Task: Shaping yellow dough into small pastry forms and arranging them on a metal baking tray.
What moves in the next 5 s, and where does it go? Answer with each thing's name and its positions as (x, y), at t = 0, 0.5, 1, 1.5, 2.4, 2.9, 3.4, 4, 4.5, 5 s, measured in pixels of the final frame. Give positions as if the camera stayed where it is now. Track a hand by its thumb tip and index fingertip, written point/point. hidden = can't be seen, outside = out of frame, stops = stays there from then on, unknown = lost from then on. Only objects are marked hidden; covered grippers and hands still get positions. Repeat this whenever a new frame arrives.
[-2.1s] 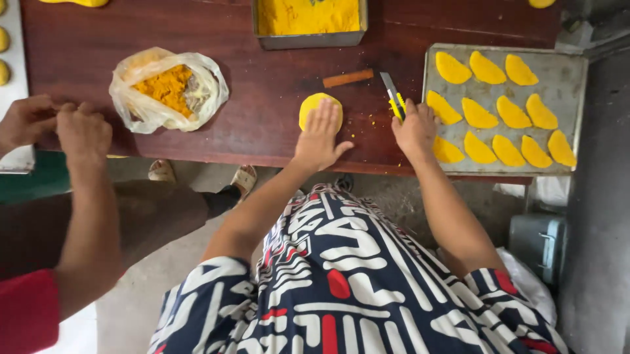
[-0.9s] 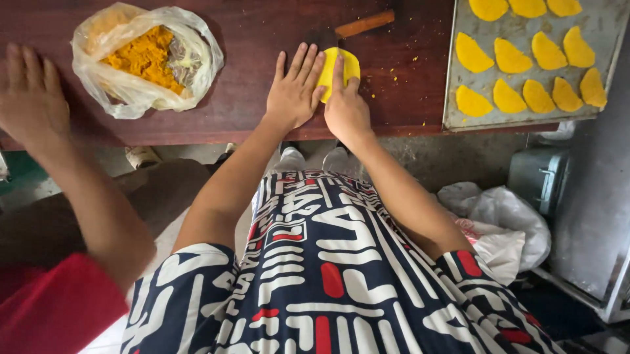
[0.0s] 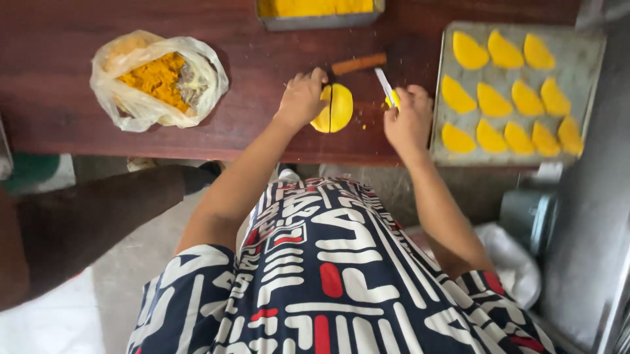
yellow utility knife: (390, 95) (400, 112) stops
yellow dough half-moon: (342, 107) (334, 108) (337, 107) (340, 106) (345, 109) outside outside outside outside outside
yellow dough half-moon: (321, 110) (308, 119) (288, 122) stops
left hand: (326, 103)/(323, 82) (303, 110)/(297, 102) outside (334, 1)/(344, 2) (334, 0)/outside (234, 65)/(213, 31) (229, 120)/(212, 100) (237, 120)/(222, 95) (225, 140)/(221, 123) (278, 81)/(267, 49)
right hand: (391, 106)/(398, 89) (334, 101)/(338, 90) (339, 105)/(339, 89) (341, 101)/(341, 86) (351, 106)/(347, 99) outside outside outside outside outside

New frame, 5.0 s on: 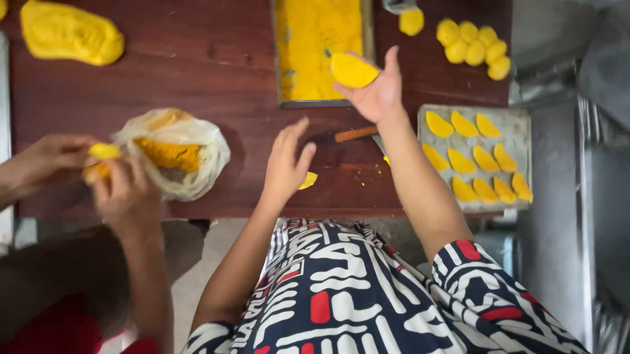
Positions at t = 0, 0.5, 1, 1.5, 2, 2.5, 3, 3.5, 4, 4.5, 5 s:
yellow dough half-moon: (353, 70) (449, 164) (504, 158) (499, 158) (520, 155) (515, 157) stops
yellow dough half-moon: (308, 180) (308, 180) (308, 180) (308, 180) (308, 180) (300, 179) (345, 136) (344, 94) (344, 44) outside (342, 48)
left hand: (311, 147)/(303, 122) (454, 150)/(452, 151) (527, 146)/(518, 143) (524, 147)/(516, 142) (431, 141)/(431, 124) (298, 177)/(288, 172) (278, 159)/(264, 146) (259, 164)/(253, 154) (260, 160)/(254, 151) (261, 163)/(254, 155) (329, 129)/(309, 100)
right hand: (400, 46)/(350, 51) (513, 156)/(476, 147) (545, 158)/(527, 154) (530, 162)/(526, 161) (535, 163)/(543, 155) (356, 192)/(350, 176) (348, 141)/(342, 132) (316, 71)/(313, 48) (296, 84)/(291, 46) outside (381, 17)/(333, 33)

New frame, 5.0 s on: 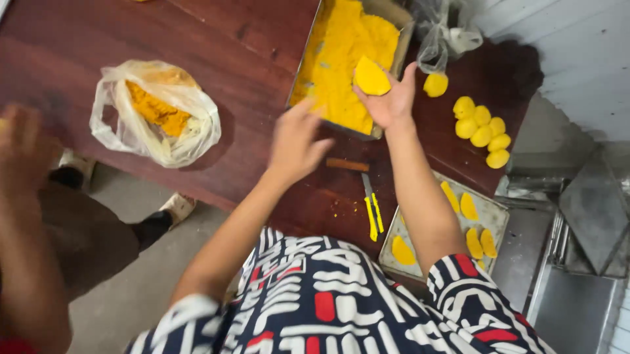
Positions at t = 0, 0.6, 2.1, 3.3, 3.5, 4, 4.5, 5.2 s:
yellow dough half-moon: (371, 77) (374, 93) (488, 217) (493, 218) (493, 218) (493, 218) (493, 218) (483, 217)
yellow dough half-moon: (469, 206) (469, 206) (469, 206) (469, 206) (469, 206) (469, 206) (496, 220) (604, 264)
left hand: (330, 144)/(322, 109) (363, 79)/(362, 77) (494, 207)/(491, 200) (382, 280)/(378, 265) (405, 286)/(403, 273) (469, 202)/(463, 193) (466, 200)/(464, 192) (492, 216)/(491, 208)
right hand: (417, 63)/(368, 59) (418, 75)/(374, 72) (503, 225)/(504, 225) (495, 271)/(483, 266) (513, 260)/(510, 257) (482, 218)/(483, 215) (471, 212)/(472, 212) (491, 223)/(495, 225)

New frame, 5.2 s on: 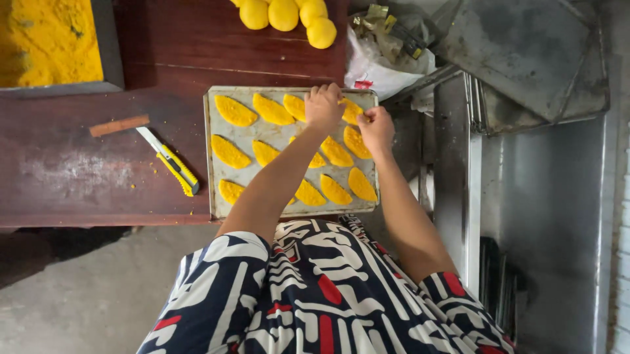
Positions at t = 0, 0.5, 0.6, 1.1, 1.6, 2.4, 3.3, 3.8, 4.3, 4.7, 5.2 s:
yellow dough half-moon: (351, 111) (337, 108) stops
yellow dough half-moon: (294, 106) (294, 106) (294, 106) (304, 110) (302, 128) hidden hidden hidden (303, 108) stops
yellow dough piece: outside outside outside outside outside outside outside outside (49, 156) (48, 172) (77, 164)
left hand: (344, 106)/(338, 96) (324, 97)/(321, 89) (317, 90)/(312, 83) (301, 101)/(293, 94) (292, 119)/(294, 102) (195, 260)/(161, 259) (89, 280)/(55, 286) outside outside outside outside
right hand: (358, 114)/(367, 114) (350, 110)/(356, 108) (350, 110)/(357, 108) (317, 118)/(323, 115) (324, 130)/(323, 123) (269, 142)/(262, 122) outside outside (61, 159)/(59, 135) (22, 127)/(34, 97) (47, 118)/(63, 98)

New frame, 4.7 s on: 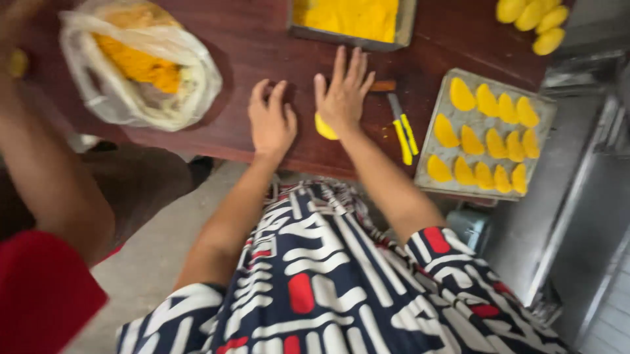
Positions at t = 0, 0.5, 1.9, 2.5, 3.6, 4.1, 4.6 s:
yellow utility knife: (403, 130) (403, 130) (403, 130) (403, 130) (400, 117) (404, 121) (377, 139)
yellow dough piece: (327, 125) (334, 119) (344, 124) (337, 123) (343, 122) (337, 115) (344, 123)
left hand: (287, 107)/(282, 82) (286, 113)/(282, 90) (330, 163)/(338, 134) (299, 131)/(289, 96) (364, 146)/(365, 112) (366, 159)/(366, 118) (336, 130)/(341, 98)
right hand: (318, 75)/(346, 48) (326, 68)/(345, 51) (336, 167)/(348, 135) (323, 147)/(344, 113) (400, 128)/(414, 113) (401, 132)/(410, 122) (351, 153)/(376, 121)

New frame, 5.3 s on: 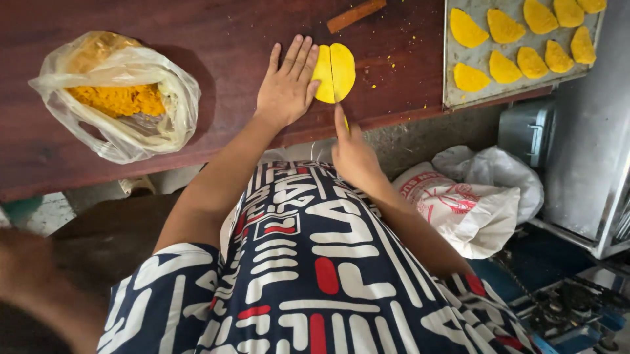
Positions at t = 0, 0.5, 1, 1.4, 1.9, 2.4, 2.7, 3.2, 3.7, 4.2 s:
yellow utility knife: (345, 122) (380, 36) (387, 53) stops
yellow dough piece: (342, 72) (342, 72) (339, 82) outside outside outside outside outside outside outside
yellow dough half-moon: (322, 75) (323, 79) (302, 91) (284, 90) stops
left hand: (317, 82)/(312, 47) (325, 64)/(323, 50) (299, 86)/(298, 72) (254, 78)/(247, 67) (246, 77)/(237, 64) (245, 73)/(237, 61) (249, 79)/(241, 66) (319, 10)/outside outside outside
right hand: (338, 147)/(345, 104) (380, 40)/(385, 24) (342, 74)/(343, 59) outside outside outside outside outside outside outside

